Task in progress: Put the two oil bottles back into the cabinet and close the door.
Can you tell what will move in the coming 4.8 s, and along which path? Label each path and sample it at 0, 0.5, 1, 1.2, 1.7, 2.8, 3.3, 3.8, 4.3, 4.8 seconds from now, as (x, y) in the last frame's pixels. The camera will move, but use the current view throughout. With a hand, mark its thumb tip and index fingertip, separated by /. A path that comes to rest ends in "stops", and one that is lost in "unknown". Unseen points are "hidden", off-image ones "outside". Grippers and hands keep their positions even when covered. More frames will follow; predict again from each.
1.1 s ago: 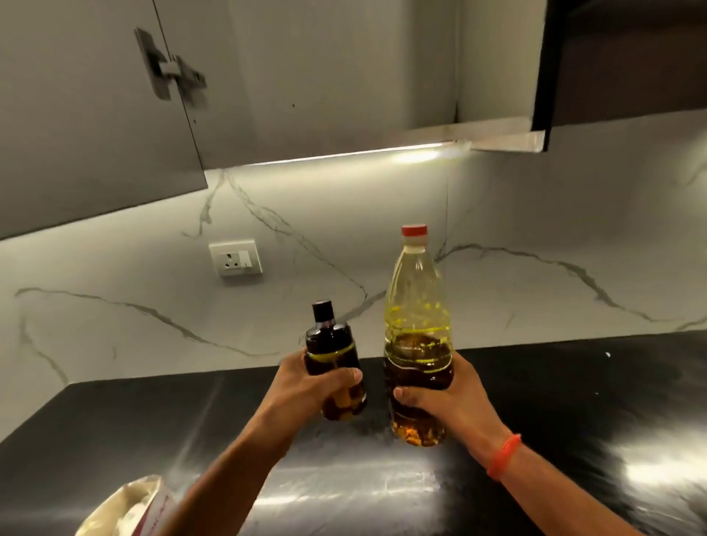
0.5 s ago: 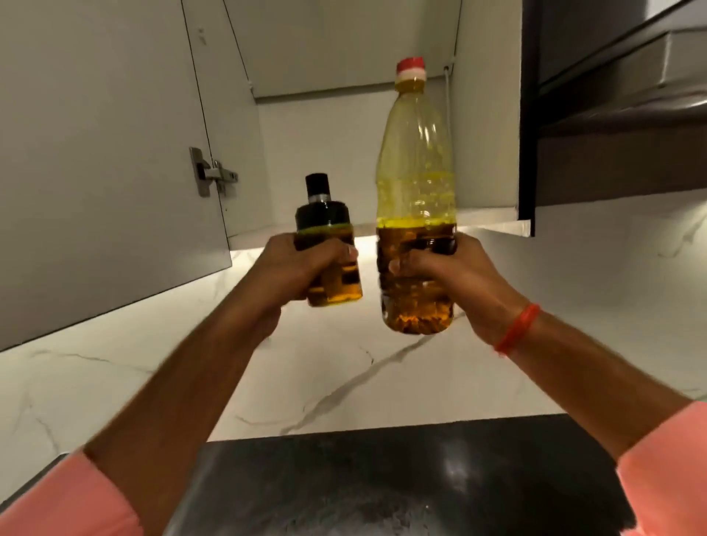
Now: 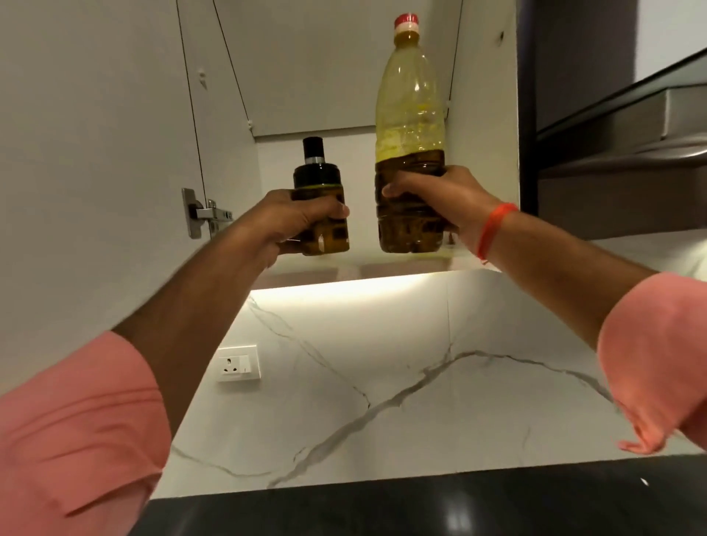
small oil bottle with black cap: (319, 201) (322, 206) (322, 224) stops
large oil bottle with red cap: (410, 141) (396, 152) (395, 181) stops
left hand: (345, 211)/(328, 198) (343, 219)/(331, 208) (343, 236)/(332, 226) (343, 237)/(331, 229) (346, 228)/(319, 219) (303, 250)/(232, 165) (259, 244)/(145, 100) (224, 291)/(4, 29) unknown
right hand: (385, 187)/(399, 176) (375, 195)/(386, 181) (375, 220)/(386, 205) (375, 221)/(386, 206) (371, 219)/(408, 196) (398, 245)/(455, 149) (414, 228)/(495, 74) (453, 275)/(542, 86) unknown

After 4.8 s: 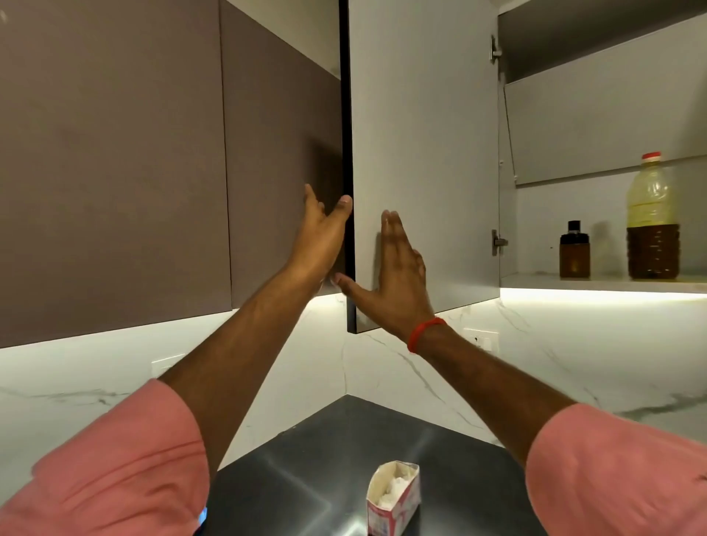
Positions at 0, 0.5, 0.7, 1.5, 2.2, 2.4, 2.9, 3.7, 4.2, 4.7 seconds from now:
brown cabinet door with paper signs: (422, 144) (421, 148) (421, 148) (475, 143) (604, 132) (626, 130) (637, 131) (623, 133) (617, 139) (612, 148)
left hand: (348, 197)/(307, 181) (352, 193)/(349, 193) (354, 195)/(352, 194) (441, 168)/(445, 173) (624, 223)/(609, 186) (615, 244)/(594, 207) (611, 257)/(593, 217) (598, 281)/(576, 234) stops
right hand: (335, 270)/(386, 213) (333, 281)/(373, 224) (335, 284)/(377, 225) (429, 288)/(469, 214) (653, 288)/(694, 201) outside outside outside outside outside

